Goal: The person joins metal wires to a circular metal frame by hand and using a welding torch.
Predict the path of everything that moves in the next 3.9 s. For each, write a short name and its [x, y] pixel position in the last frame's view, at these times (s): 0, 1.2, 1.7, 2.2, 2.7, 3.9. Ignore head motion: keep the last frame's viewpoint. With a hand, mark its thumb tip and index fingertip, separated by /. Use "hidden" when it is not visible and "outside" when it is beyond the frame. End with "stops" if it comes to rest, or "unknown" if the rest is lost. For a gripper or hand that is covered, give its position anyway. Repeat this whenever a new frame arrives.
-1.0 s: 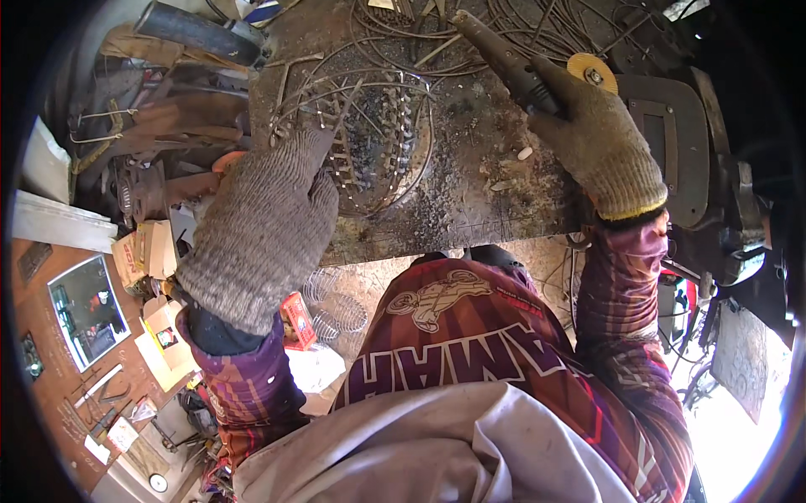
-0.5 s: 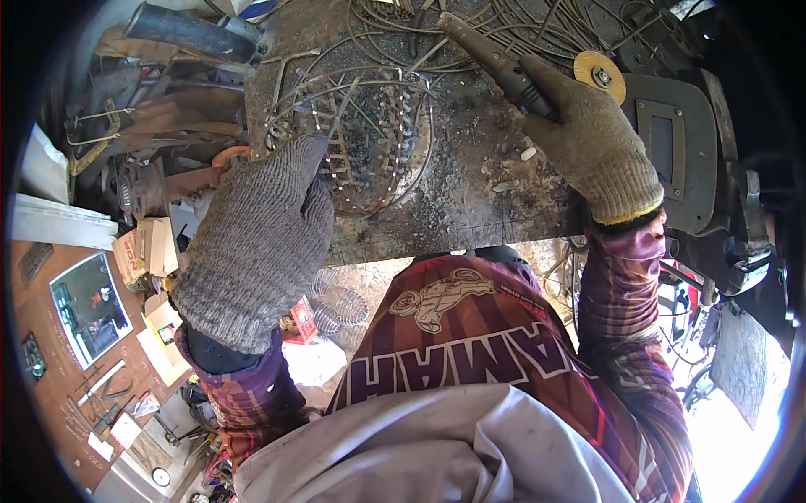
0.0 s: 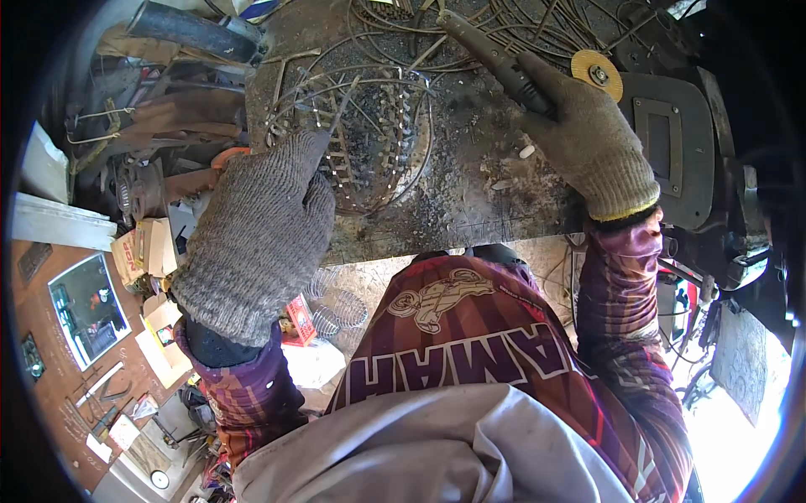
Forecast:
welding electrode holder: [499, 62] [508, 55] [479, 60] [482, 61] [485, 66] [480, 61]
short straight metal wire: [343, 107] [339, 102] [324, 113] [332, 106] stops
left hand: [318, 181]/[319, 144] [298, 181]/[307, 139] [296, 184]/[304, 144] [301, 178]/[309, 140] [319, 171]/[334, 126] [295, 178]/[304, 136]
right hand: [527, 114]/[527, 61] [532, 103]/[530, 52] [513, 114]/[515, 54] [515, 111]/[515, 53] [515, 105]/[510, 54] [510, 115]/[507, 54]

